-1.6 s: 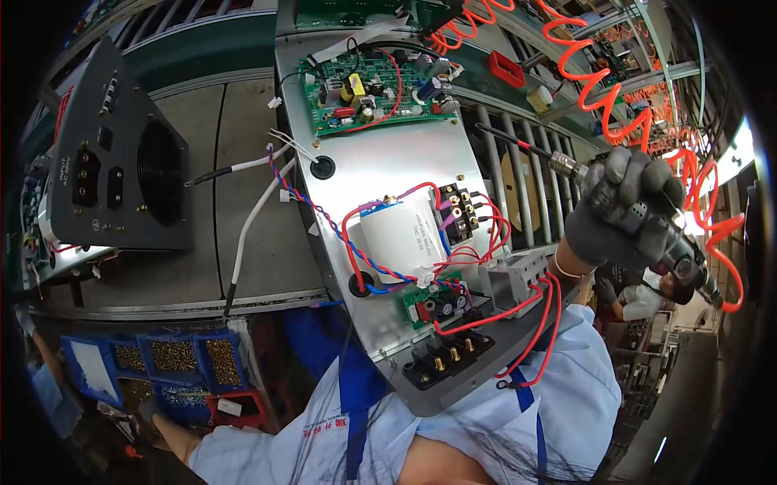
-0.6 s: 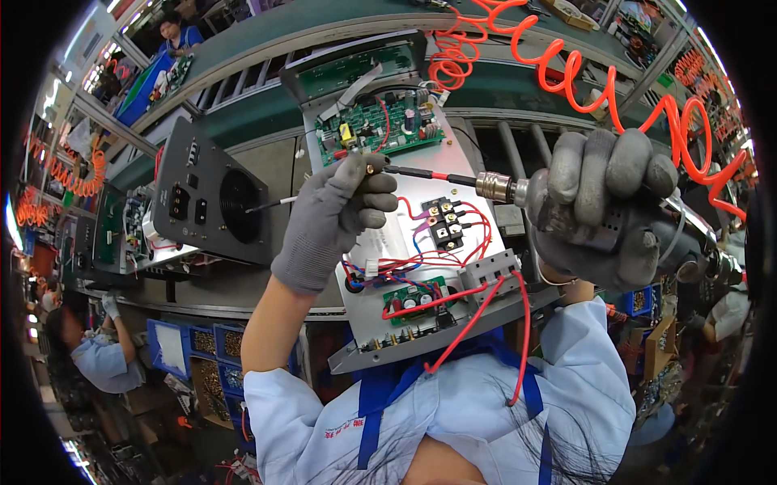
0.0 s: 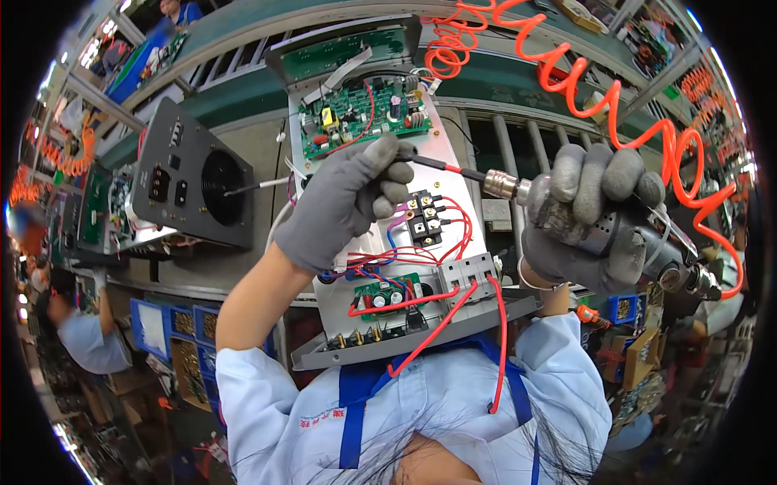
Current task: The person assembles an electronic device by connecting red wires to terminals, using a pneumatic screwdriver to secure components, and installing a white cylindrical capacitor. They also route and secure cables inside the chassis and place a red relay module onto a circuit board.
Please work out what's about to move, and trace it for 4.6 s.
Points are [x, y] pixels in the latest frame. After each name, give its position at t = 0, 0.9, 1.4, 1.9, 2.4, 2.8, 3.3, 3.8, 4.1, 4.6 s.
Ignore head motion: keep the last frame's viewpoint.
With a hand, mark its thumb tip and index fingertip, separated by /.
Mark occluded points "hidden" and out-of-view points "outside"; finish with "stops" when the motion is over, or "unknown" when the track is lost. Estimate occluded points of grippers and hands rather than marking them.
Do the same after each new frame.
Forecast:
pneumatic screwdriver: [601, 227] [580, 208] [572, 187] [542, 162] [561, 124] [610, 241] [555, 282] [533, 306] [546, 304] [546, 304]
small brass screw: [402, 155] [396, 210] [396, 213] hidden hidden hidden hidden hidden hidden hidden
open metal device chassis: [388, 200] [388, 200] [388, 200] [388, 200] [388, 200] [388, 200] [388, 200] [386, 196] [373, 197] [428, 182]
left hand: [381, 134]/[405, 153] [397, 241]/[393, 235] [396, 239]/[390, 232] [403, 228]/[399, 223] [405, 233]/[399, 226] [379, 223]/[386, 212] [219, 322]/[243, 296] [266, 331]/[233, 320] [259, 343]/[224, 327] [287, 354]/[260, 312]
right hand: [632, 249]/[659, 175] [561, 203]/[538, 113] [518, 176]/[493, 103] [437, 180]/[434, 126] [484, 125]/[458, 71] [621, 220]/[612, 206] [543, 279]/[553, 276] [521, 300]/[545, 295] [505, 326]/[506, 317] [475, 332]/[480, 286]

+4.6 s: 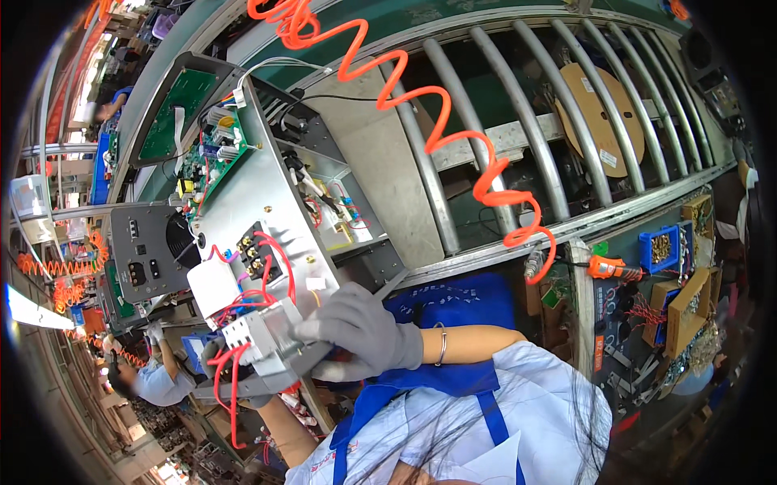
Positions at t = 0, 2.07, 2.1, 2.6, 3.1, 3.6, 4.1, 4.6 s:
open metal device chassis: [249, 218] [350, 126] [344, 129] [351, 95] [378, 116] [263, 232] stops
twisted red and blue wire: [281, 292] [281, 292] [281, 292] [281, 292] [281, 292] [281, 292] [272, 304] [253, 311]
red plastic stool: hidden [404, 410] [404, 410] [431, 388] [404, 375] hidden hidden hidden
left hand: [219, 379]/[209, 348] [326, 361]/[322, 361] [343, 373]/[343, 373] [415, 379]/[427, 375] [399, 371]/[412, 368] [328, 343]/[337, 340] [254, 309]/[241, 297] [207, 310]/[202, 310]
right hand: [319, 370]/[302, 328] [447, 199]/[452, 196] [445, 196]/[449, 191] [452, 168]/[448, 153] [460, 178]/[461, 162] [358, 316]/[347, 297] [278, 309]/[260, 306] [257, 317]/[251, 311]

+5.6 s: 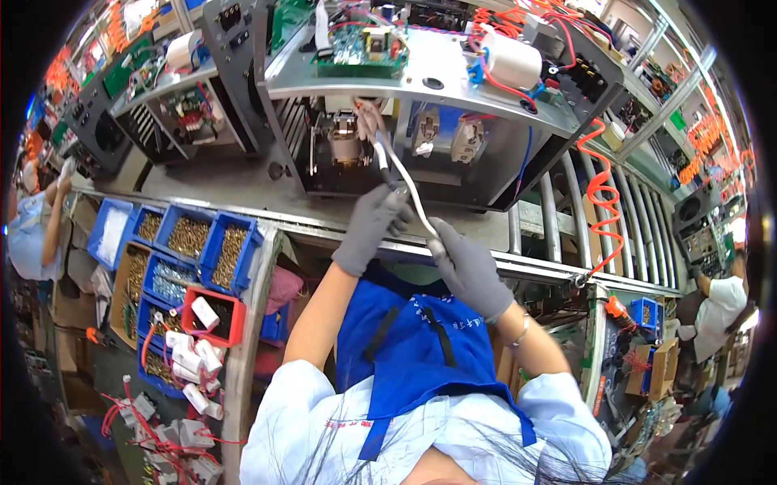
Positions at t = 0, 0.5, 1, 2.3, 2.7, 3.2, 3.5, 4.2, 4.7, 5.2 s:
long white cable with ring lug: [413, 198] [400, 232] [436, 226] [337, 171] [370, 175] [413, 181] [411, 183] [420, 187] [430, 189] [430, 189]
short white cable with ring lug: [384, 164] [380, 172] [380, 172] [380, 172] [380, 172] [380, 172] [380, 172] [380, 172] [399, 193] [406, 190]
left hand: [402, 188]/[411, 191] [395, 195]/[399, 212] [428, 201]/[439, 221] [365, 170]/[371, 177] [361, 171]/[360, 170] [357, 175]/[361, 154] [362, 167]/[363, 153] [382, 164]/[377, 156] [391, 188]/[392, 163] [404, 200]/[415, 180]
right hand: [433, 245]/[436, 221] [455, 266]/[427, 259] [500, 267]/[497, 261] [407, 173]/[401, 177] [445, 168]/[439, 165] [454, 186]/[452, 172] [439, 183]/[436, 179] [448, 182]/[446, 187] [475, 219]/[475, 202] [445, 215]/[446, 208]

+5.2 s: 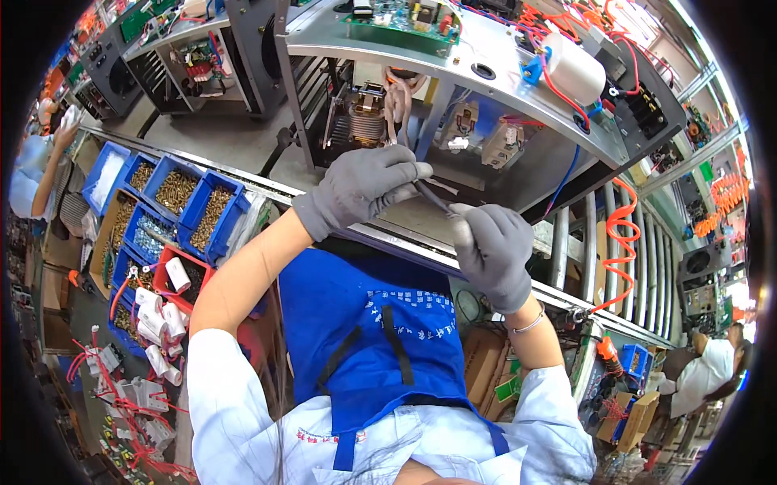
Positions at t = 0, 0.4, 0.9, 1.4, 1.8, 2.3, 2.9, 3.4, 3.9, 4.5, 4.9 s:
short white cable with ring lug: [413, 182] [398, 177] [355, 107] [381, 123] [380, 113] [380, 115] hidden hidden hidden hidden hidden
black ring coil with twisted red lead: hidden hidden hidden hidden hidden hidden hidden hidden [623, 390] [503, 299] [392, 219]
left hand: [411, 193]/[427, 172] [389, 180]/[383, 171] [364, 149]/[357, 141] [389, 152]/[381, 125] [409, 152]/[377, 128] [389, 146]/[390, 136] [364, 132]/[360, 118] [350, 185]/[346, 180] [369, 207]/[372, 202] [484, 321]/[511, 281] [358, 208]/[373, 205]
right hand: [454, 220]/[457, 212] [444, 191]/[422, 203] [428, 152]/[419, 156] [427, 147]/[415, 151] [442, 151]/[428, 157] [413, 163]/[408, 150] [434, 159]/[428, 145] [609, 371]/[613, 369] [637, 380]/[635, 380] [509, 307]/[509, 294] [431, 217]/[427, 203]

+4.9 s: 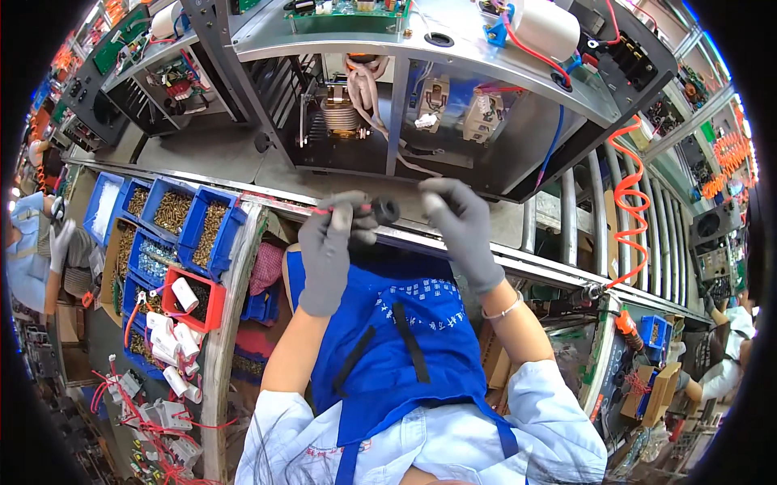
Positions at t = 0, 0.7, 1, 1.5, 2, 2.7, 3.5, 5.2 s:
long white cable with ring lug: [415, 167] [418, 148] [420, 151] [407, 164] [405, 160] hidden hidden hidden
black ring coil with twisted red lead: [384, 211] [417, 144] [417, 147] [411, 150] [411, 149] [452, 165] [434, 174] hidden
left hand: [347, 204]/[363, 199] [403, 138]/[410, 143] [411, 140]/[416, 145] [335, 147]/[343, 144] [124, 162]/[135, 125] [441, 81]/[450, 93] [446, 76]/[456, 78] [287, 258]/[264, 241]
right hand: [425, 204]/[420, 190] [426, 159]/[417, 151] [425, 162]/[420, 157] [427, 162]/[428, 145] [417, 165]/[419, 153] [474, 117]/[451, 116] [434, 31]/[432, 18] [547, 69]/[537, 40]

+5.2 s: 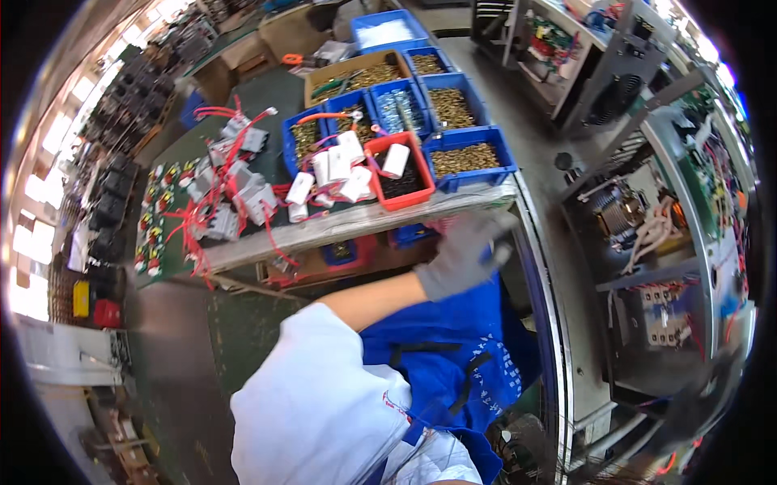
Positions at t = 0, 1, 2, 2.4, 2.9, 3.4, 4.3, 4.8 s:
green circuit board with red capacitors: hidden [159, 258] [148, 249] [252, 204] [552, 349] [652, 366] [655, 341] [655, 345]
left hand: [504, 247]/[512, 221] [174, 260]/[152, 270] [163, 247]/[166, 248] [276, 226]/[253, 178] [513, 384]/[553, 317] [632, 392]/[658, 317] [649, 319]/[648, 297] [655, 298]/[661, 302]
right hand: [723, 362]/[736, 341] [511, 272]/[511, 248] [401, 259]/[397, 238] [323, 269]/[338, 222] [561, 374]/[572, 350] [661, 343]/[674, 324] [665, 369]/[669, 348] [664, 370]/[668, 358]

